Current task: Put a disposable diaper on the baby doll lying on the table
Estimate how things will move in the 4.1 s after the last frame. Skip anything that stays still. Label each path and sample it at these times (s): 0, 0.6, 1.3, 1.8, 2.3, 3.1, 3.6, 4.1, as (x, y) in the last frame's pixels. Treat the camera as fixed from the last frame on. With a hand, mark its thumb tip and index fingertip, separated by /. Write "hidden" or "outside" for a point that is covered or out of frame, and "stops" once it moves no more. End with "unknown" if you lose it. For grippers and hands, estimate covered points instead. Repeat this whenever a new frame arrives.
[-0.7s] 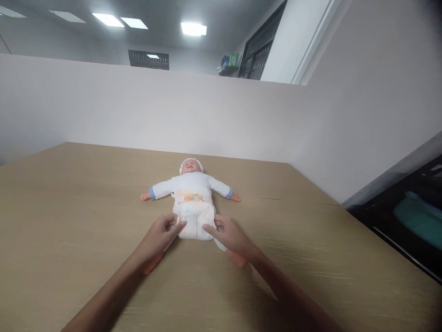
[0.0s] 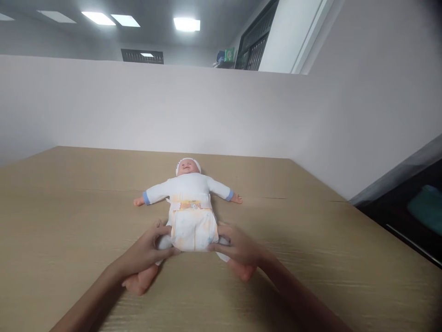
left hand: (180, 248)/(183, 238) (177, 247)/(180, 236) (175, 241)/(178, 237) (175, 234)/(179, 231) (165, 222)/(164, 216) (170, 217)/(182, 204) (169, 204)/(171, 217) (177, 197)/(191, 205)
right hand: (207, 243)/(207, 245) (210, 246)/(210, 241) (209, 247)/(204, 232) (205, 241)/(214, 240) (217, 220)/(219, 223) (209, 216)/(202, 201) (211, 204)/(204, 212) unknown

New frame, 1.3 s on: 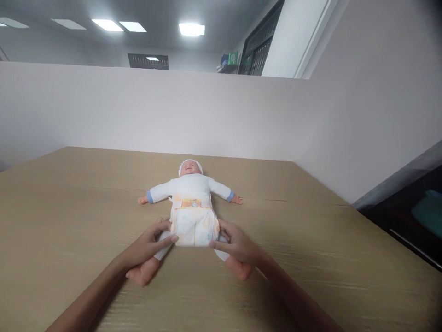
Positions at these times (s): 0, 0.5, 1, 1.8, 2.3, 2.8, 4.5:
left hand: (177, 237)/(179, 234) (177, 230)/(180, 228) (167, 219)/(166, 214) (172, 215)/(184, 202) (171, 202)/(173, 215) (179, 196)/(192, 204) (170, 192)/(171, 208)
right hand: (208, 244)/(204, 230) (205, 238)/(214, 238) (217, 218)/(218, 222) (210, 215)/(203, 201) (212, 204)/(205, 211) unknown

